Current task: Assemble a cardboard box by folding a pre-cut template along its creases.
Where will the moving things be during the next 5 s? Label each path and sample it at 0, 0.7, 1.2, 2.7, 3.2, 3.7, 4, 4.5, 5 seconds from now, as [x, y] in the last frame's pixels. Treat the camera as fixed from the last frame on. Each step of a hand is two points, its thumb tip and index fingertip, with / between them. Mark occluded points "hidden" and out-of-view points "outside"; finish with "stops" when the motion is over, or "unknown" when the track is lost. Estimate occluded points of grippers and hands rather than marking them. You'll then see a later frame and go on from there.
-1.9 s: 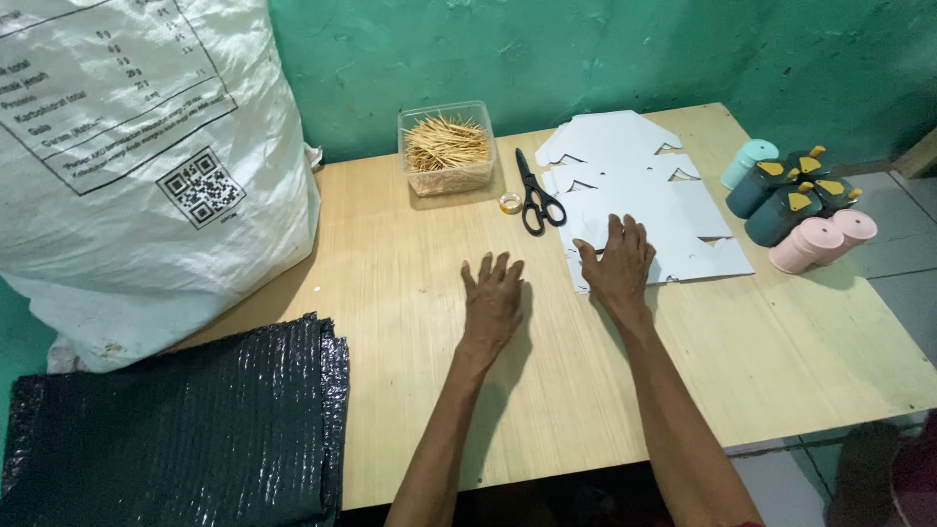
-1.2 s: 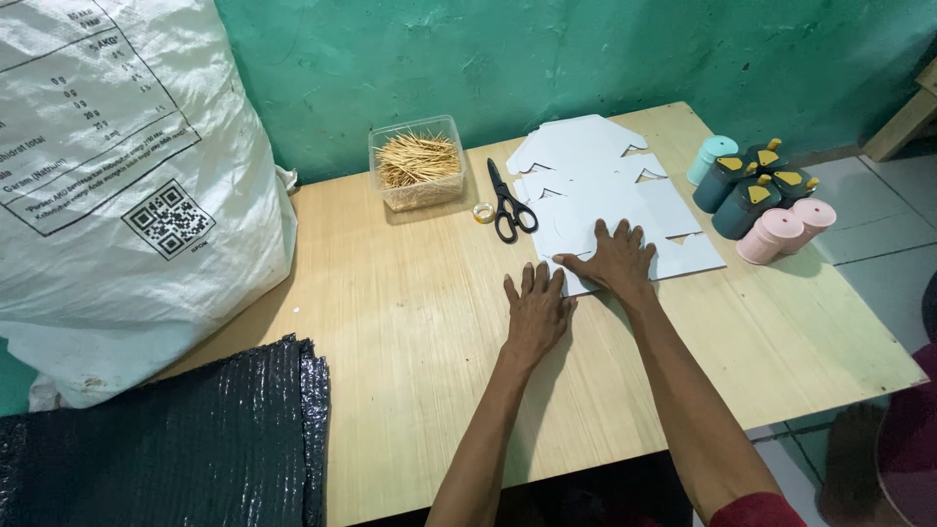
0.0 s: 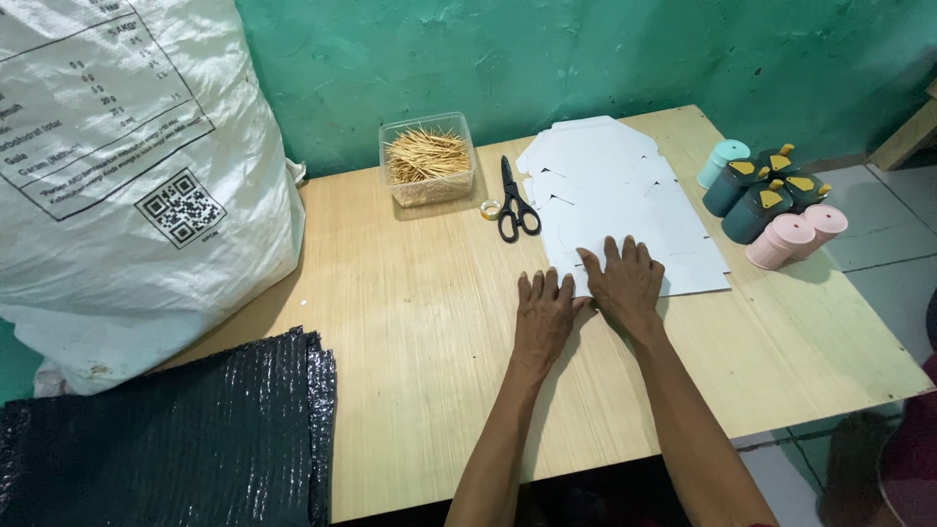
white die-cut cardboard box template: [615, 209] [598, 214] [605, 212] [609, 203] [609, 200] [600, 212] [611, 201] [599, 150] [503, 196]
left hand: [586, 297]/[569, 277] [584, 295]/[565, 281] [600, 308]/[571, 276] [589, 308]/[578, 291] [586, 312]/[583, 287] [586, 316]/[578, 318] [593, 314]/[585, 295] [590, 317]/[584, 287] [581, 316]/[584, 270]
right hand: [581, 247]/[607, 242] [574, 314]/[581, 255] [611, 296]/[593, 256] [610, 269]/[594, 246] [616, 251]/[595, 221] [596, 276]/[577, 249] [595, 280]/[583, 238] [615, 229]/[609, 178] [579, 250]/[572, 206]

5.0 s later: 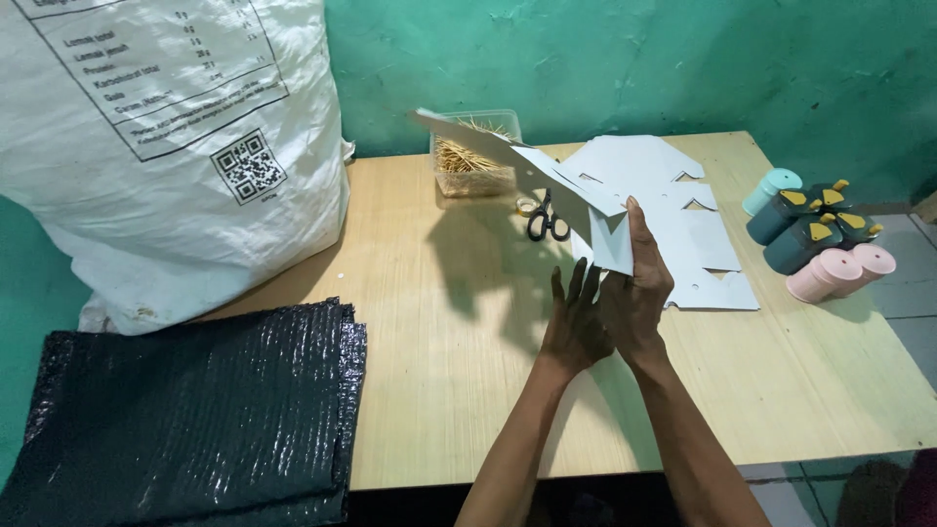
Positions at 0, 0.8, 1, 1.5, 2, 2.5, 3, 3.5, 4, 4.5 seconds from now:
white die-cut cardboard box template: [564, 187] [503, 212] [496, 268] [459, 263] [457, 261] [487, 280] [478, 279] [485, 289] [493, 287] [493, 284]
left hand: [615, 321]/[624, 275] [470, 376]/[433, 339] [451, 364]/[399, 340] [356, 303]/[298, 290] [518, 398]/[467, 333] [450, 367]/[453, 346] [427, 351]/[426, 342] [489, 378]/[472, 355] [476, 366]/[469, 333] [472, 366]/[465, 336]
right hand: [633, 250]/[632, 205] [566, 297]/[577, 284] [525, 339]/[516, 347] [493, 410]/[479, 407] [483, 304]/[483, 291] [518, 332]/[505, 304] [496, 366]/[502, 348] [490, 364]/[483, 332] [512, 346]/[511, 326] [534, 310]/[552, 284]

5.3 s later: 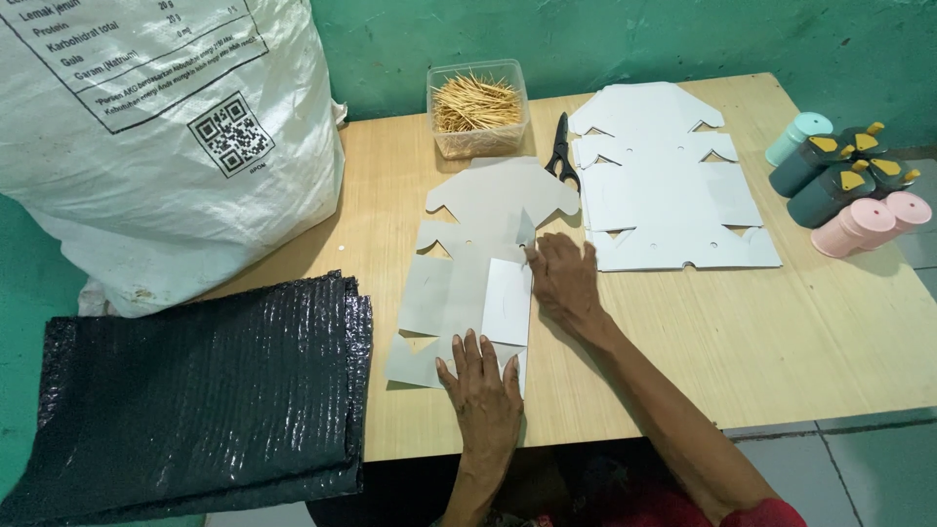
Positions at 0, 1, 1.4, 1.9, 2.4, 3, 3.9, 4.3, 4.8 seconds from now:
white die-cut cardboard box template: [492, 268] [476, 270] [471, 275] [475, 277] [483, 275] [486, 270] [499, 266] stops
left hand: [512, 361]/[484, 338] [518, 362]/[485, 342] [520, 362]/[484, 343] [502, 366]/[463, 339] [432, 355]/[386, 339] [457, 332]/[447, 304] [442, 315]/[444, 306] [440, 252]/[408, 247] [506, 255]/[474, 231]
right hand: [532, 252]/[538, 241] [499, 227]/[526, 180] [498, 231]/[505, 199] [492, 230]/[506, 196] [542, 258]/[549, 235] [486, 328]/[497, 290] [482, 338]/[489, 296] stops

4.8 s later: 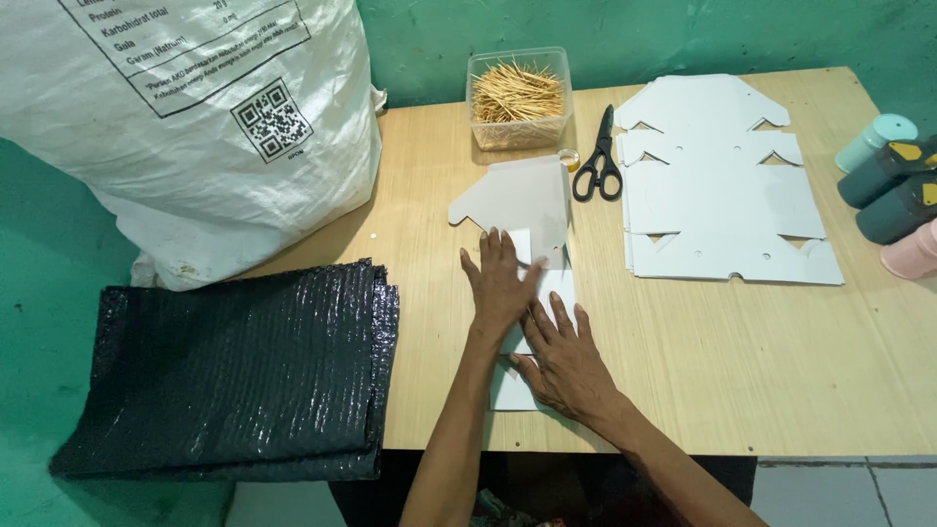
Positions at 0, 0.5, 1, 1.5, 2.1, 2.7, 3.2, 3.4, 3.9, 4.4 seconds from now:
white die-cut cardboard box template: [530, 278] [531, 277] [529, 275] [530, 276] [532, 275] [525, 281] [517, 262] [520, 257] [542, 274] [535, 276]
left hand: [540, 266]/[508, 237] [474, 221]/[444, 211] [484, 206]/[489, 189] [535, 227]/[518, 203] [531, 307]/[473, 267] [576, 400]/[529, 357] [478, 396]/[498, 357] [453, 392]/[477, 344] [444, 350]/[453, 332] [462, 330]/[465, 327]
right hand: [511, 356]/[519, 311] [510, 356]/[521, 312] [515, 356]/[521, 307] [513, 356]/[521, 307] [589, 304]/[578, 271] [578, 301]/[571, 277] [560, 289]/[528, 250] [547, 283]/[540, 270] [555, 296]/[549, 287] [524, 303]/[519, 300]

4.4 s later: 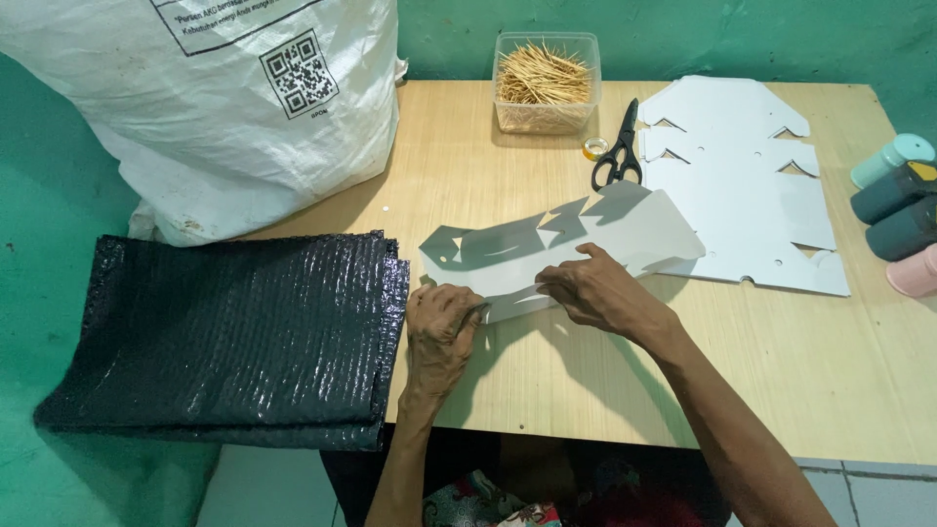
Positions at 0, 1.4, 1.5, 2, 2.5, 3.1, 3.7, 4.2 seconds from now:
white die-cut cardboard box template: [556, 261] [570, 255] [573, 256] [571, 255] [574, 255] [575, 252] [576, 252] [568, 251]
left hand: [478, 308]/[481, 306] [496, 290]/[510, 270] [501, 299]/[522, 278] [503, 289]/[503, 291] [500, 279]/[502, 276] [493, 266]/[498, 272] [498, 274]/[495, 281] [508, 286]/[489, 285]
right hand: [542, 287]/[537, 284] [532, 292]/[528, 293] [533, 290]/[526, 290] [543, 284]/[530, 286] [533, 283]/[522, 265] [520, 283]/[512, 277] stops

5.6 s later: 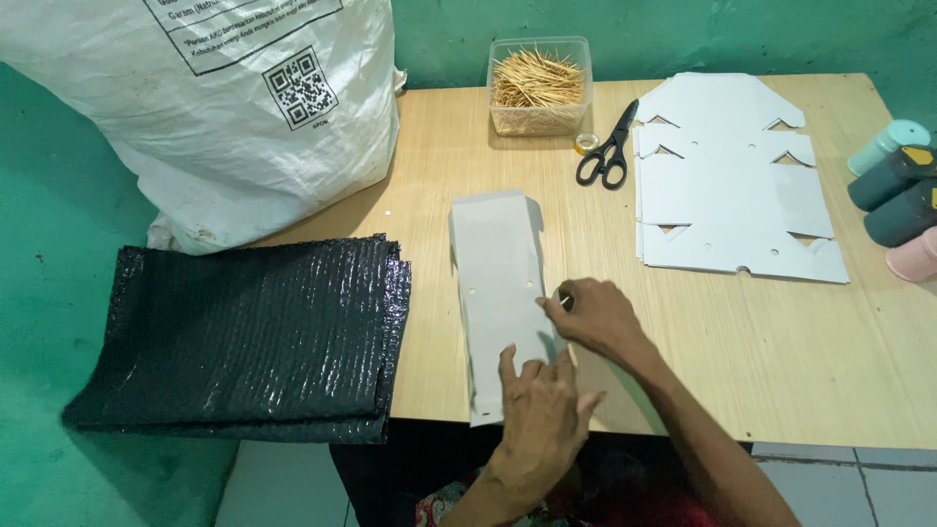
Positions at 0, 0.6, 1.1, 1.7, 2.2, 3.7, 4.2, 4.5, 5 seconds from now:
white die-cut cardboard box template: [502, 300] [525, 266] [529, 266] [529, 276] [526, 266] [541, 263] stops
left hand: [606, 394]/[558, 332] [515, 333]/[514, 315] [529, 308]/[528, 301] [562, 296]/[551, 300] [554, 297]/[556, 302] [569, 303]/[568, 303] [575, 297]/[581, 295] [578, 298]/[582, 295] [583, 306]/[583, 312]
right hand: [541, 301]/[563, 316] [561, 224]/[567, 206] [610, 349]/[613, 328] [613, 320]/[613, 316] [612, 319]/[612, 314] [606, 320]/[602, 315] [597, 319]/[610, 290] [599, 316]/[599, 312] [599, 316]/[604, 313]

